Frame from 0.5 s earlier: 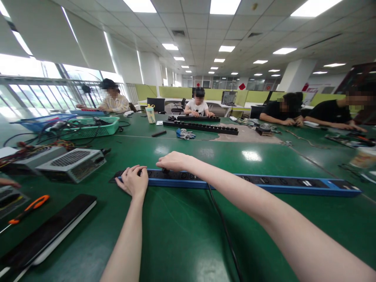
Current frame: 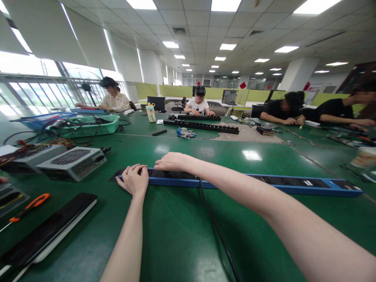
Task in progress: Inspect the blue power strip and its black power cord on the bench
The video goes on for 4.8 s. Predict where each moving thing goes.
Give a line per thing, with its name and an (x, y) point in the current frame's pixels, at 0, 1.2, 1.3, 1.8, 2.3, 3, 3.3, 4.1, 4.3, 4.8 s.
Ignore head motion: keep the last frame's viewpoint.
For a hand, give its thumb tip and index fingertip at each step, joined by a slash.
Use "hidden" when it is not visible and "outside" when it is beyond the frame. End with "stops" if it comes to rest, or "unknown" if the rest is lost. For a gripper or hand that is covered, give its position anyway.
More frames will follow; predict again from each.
black power cord with plug: (209, 211) (202, 210) (203, 210) (203, 211) (202, 208) (213, 212) (213, 212) (213, 215) (212, 213) (206, 213)
right hand: (163, 169)/(159, 171) (163, 172)/(161, 174) (163, 172)/(161, 174) (164, 172)/(161, 173) (163, 164)/(160, 166) (175, 170)/(172, 171) (175, 173)/(173, 174) (173, 174)/(172, 176) (173, 175)/(172, 175) (176, 158)/(173, 160)

